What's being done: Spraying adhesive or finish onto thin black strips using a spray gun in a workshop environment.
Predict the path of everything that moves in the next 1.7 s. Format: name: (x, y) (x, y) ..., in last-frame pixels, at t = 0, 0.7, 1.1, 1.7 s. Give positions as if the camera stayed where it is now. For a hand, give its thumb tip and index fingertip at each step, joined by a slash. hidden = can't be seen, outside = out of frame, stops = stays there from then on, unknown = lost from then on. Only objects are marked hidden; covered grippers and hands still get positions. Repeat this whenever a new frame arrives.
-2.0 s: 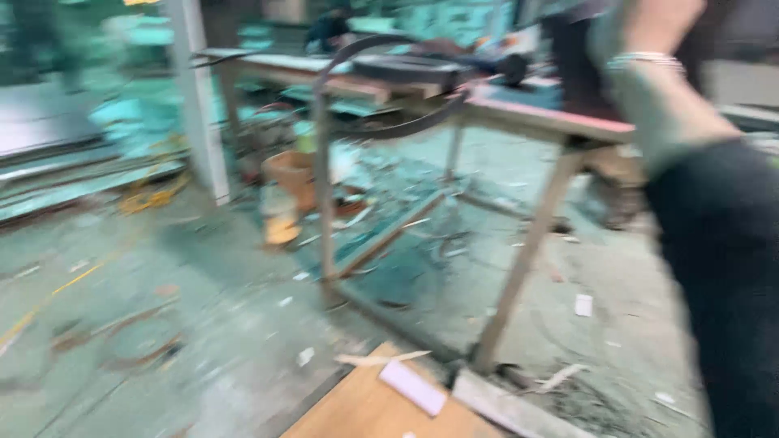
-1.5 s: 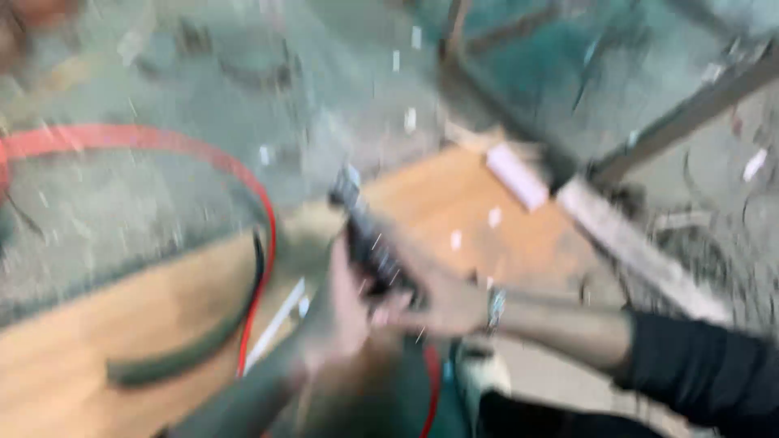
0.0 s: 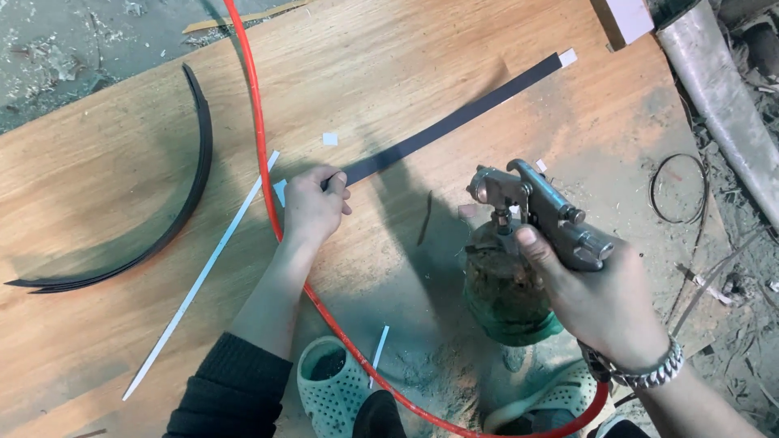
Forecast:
metal spray gun with green-bottomed cup: (517, 249) (605, 230) (660, 225) (541, 283)
red air hose: (275, 225) (280, 209) (283, 194) (281, 190)
right hand: (522, 236)/(528, 236) (628, 213)/(635, 266) (697, 200)/(701, 258) (550, 287)/(573, 325)

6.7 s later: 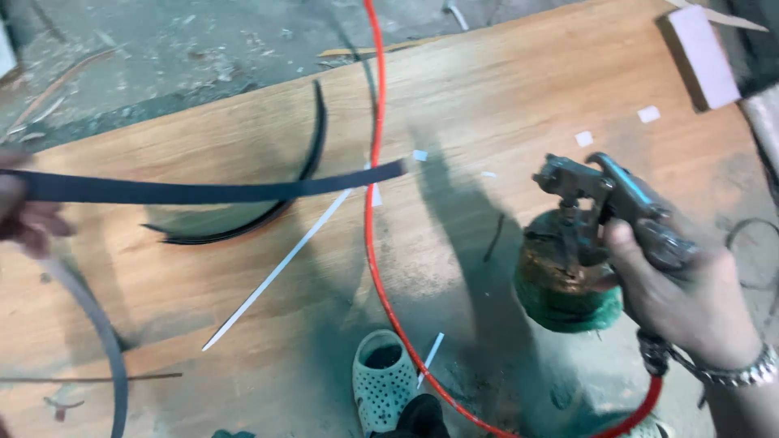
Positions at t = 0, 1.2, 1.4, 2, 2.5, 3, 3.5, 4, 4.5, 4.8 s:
metal spray gun with green-bottomed cup: (582, 234) (614, 253) (629, 254) (679, 252) (714, 244) (644, 254) (573, 278) (526, 290) (612, 271) (676, 253)
red air hose: (370, 243) (379, 200) (379, 200) (382, 197) (379, 197) (378, 197) (383, 193) (380, 210) (374, 189) (373, 200)
thin black strip: hidden (539, 151) (540, 151) (542, 155) (538, 154) (533, 155) (521, 159) stops
right hand: (617, 223)/(615, 180) (636, 228)/(646, 258) (650, 227)/(659, 263) (719, 214)/(720, 252) (771, 202)/outside (672, 230)/(675, 253) (578, 267)/(578, 266) (535, 280)/(530, 233) (624, 257)/(642, 259) (689, 220)/(744, 179)

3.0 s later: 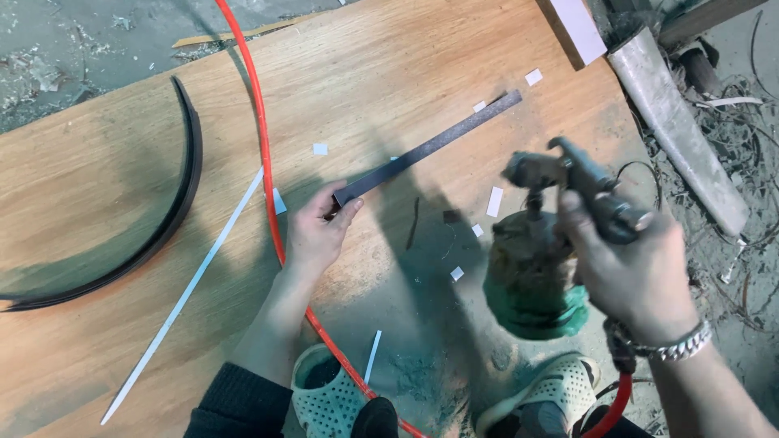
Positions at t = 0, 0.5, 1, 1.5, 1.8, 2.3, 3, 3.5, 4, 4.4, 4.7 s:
metal spray gun with green-bottomed cup: (548, 231) (487, 272) (443, 299) (523, 254) (574, 227) (549, 221) (408, 211) (438, 217) (512, 214) (482, 248) (495, 245)
red air hose: (271, 219) (269, 218) (266, 242) (265, 210) (267, 222) (271, 244) (244, 301) (247, 291) (268, 263) (264, 259) (270, 257)
thin black strip: (428, 147) (417, 154) (412, 155) (412, 155) (413, 155) (425, 148) outside outside stops
thin black strip: hidden hidden hidden hidden hidden hidden hidden hidden (48, 229) (431, 135) (404, 147)
left hand: (359, 206)/(347, 186) (334, 218)/(323, 199) (262, 236)/(259, 223) (295, 236)/(289, 216) (335, 226)/(307, 194) (366, 197)/(357, 177) outside outside outside (334, 197)/(334, 181) (330, 207)/(329, 194)
right hand: (567, 205)/(574, 225) (488, 263)/(490, 258) (449, 288)/(438, 234) (530, 240)/(547, 236) (580, 194)/(620, 146) (581, 184)/(595, 204) (425, 192)/(423, 118) (461, 189)/(463, 115) (545, 199)/(573, 209) (499, 232)/(513, 187) (504, 220)/(532, 251)

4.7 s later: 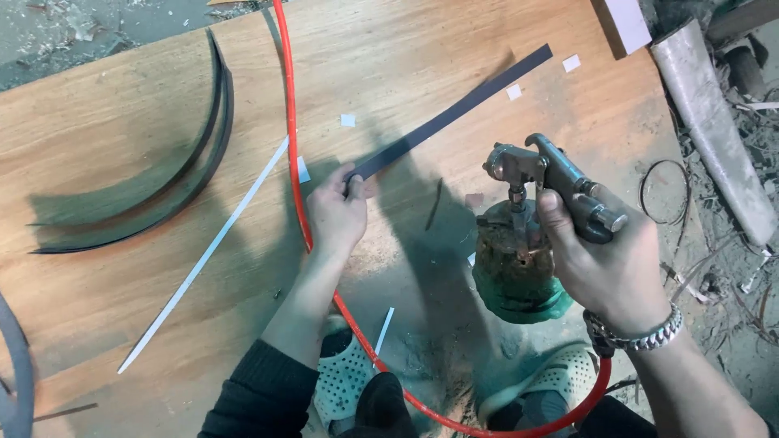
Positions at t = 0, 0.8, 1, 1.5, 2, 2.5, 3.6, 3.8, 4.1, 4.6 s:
metal spray gun with green-bottomed cup: (529, 225) (589, 197) (606, 191) (589, 193) (502, 245) (472, 274) (579, 195) (572, 191) (505, 187) (434, 199)
red air hose: (301, 219) (300, 205) (299, 203) (298, 209) (295, 190) (304, 233) (298, 223) (281, 176) (273, 260) (260, 263)
thin black strip: (448, 116) (446, 119) (446, 119) (440, 119) (439, 121) (433, 127) (457, 111) (424, 124) (21, 280) (72, 339)
left hand: (357, 179)/(356, 166) (353, 175)/(354, 164) (353, 175)/(355, 163) (352, 174)/(352, 162) (348, 179)/(347, 169) (276, 190)/(288, 193) (392, 163)/(380, 139) (343, 190)/(321, 167) (8, 427)/outside outside
right hand: (543, 199)/(568, 234) (625, 152)/(627, 189) (642, 143)/(644, 173) (618, 153)/(621, 168) (504, 231)/(518, 236) (475, 262)/(476, 257) (621, 148)/(632, 172) (547, 155)/(562, 156) (486, 167)/(493, 114) (436, 193)/(439, 110)

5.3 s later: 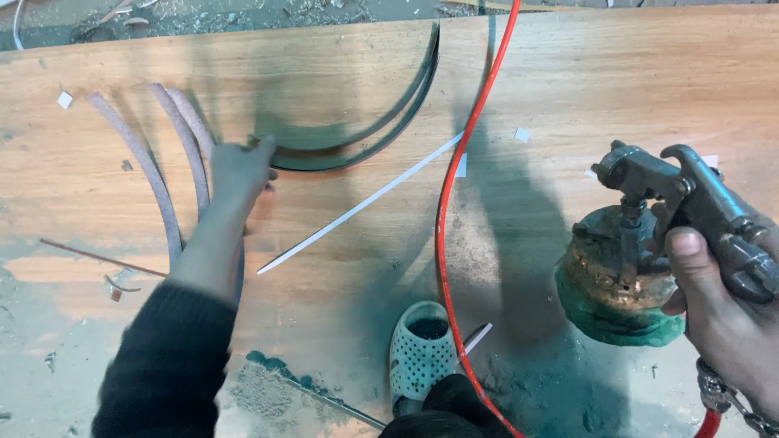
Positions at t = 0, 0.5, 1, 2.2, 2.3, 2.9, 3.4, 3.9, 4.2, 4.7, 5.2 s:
metal spray gun with green-bottomed cup: (645, 237) (697, 258) (710, 291) outside outside outside outside (689, 299) (703, 282) (631, 291) (694, 282)
red air hose: (441, 231) (458, 225) (475, 209) (489, 195) (492, 193) (501, 184) (507, 184) (501, 188) (487, 171) (491, 176) (470, 254)
thin black strip: hidden (376, 115) (648, 140) (654, 143) (657, 144) (657, 147) (661, 148) (645, 146) (632, 144) stops
left hand: (269, 138)/(268, 162) (251, 107)/(251, 105) (522, 166)/(524, 155) (518, 164)/(520, 154) (519, 165)/(520, 155) (520, 164)/(521, 155) (519, 165)/(520, 156) (485, 171)/(484, 163) (455, 186)/(448, 177) (450, 190)/(455, 188) (451, 193)/(452, 188)
right hand: (673, 231)/(695, 162) (738, 245)/(748, 229) (756, 266)/(760, 281) outside outside outside outside (716, 280)/(707, 282) (735, 265)/(741, 295) (653, 279)/(650, 248) (722, 262)/(740, 306)

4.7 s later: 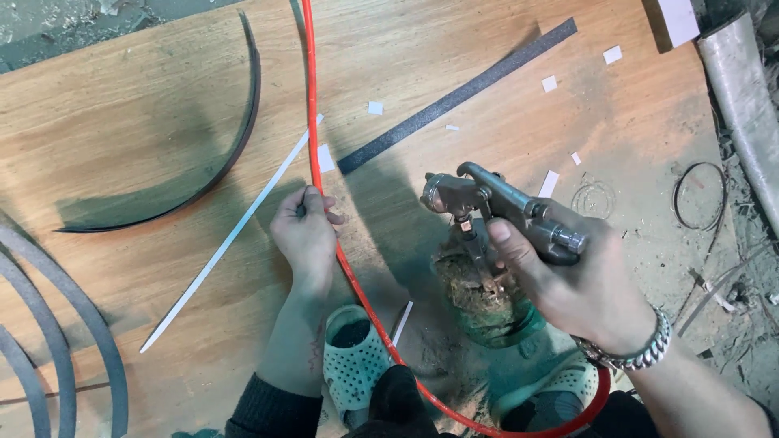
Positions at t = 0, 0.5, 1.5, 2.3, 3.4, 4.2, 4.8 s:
metal spray gun with green-bottomed cup: (484, 253) (538, 222) (530, 196) (503, 201) (642, 189) stops
red air hose: (316, 180) (335, 263) (305, 250) (306, 240) (375, 196) (395, 192) (392, 164)
thin black strip: (456, 97) (456, 97) (137, 176) outside (111, 217) stops
thin black strip: hidden hidden hidden hidden (196, 119) (503, 97) (587, 85)
left hand: (313, 193)/(318, 188) (316, 194)/(319, 187) (76, 282)/(63, 274) (67, 368)/(36, 358) (196, 139)/(191, 136) (473, 128)/(471, 116) (611, 157)/(594, 142)
right hand: (496, 237)/(492, 203) (552, 197)/(579, 231) (533, 163)/(534, 126) (525, 176)/(528, 112) (685, 173)/(672, 182) (647, 216)/(658, 212) (650, 222)/(679, 217)

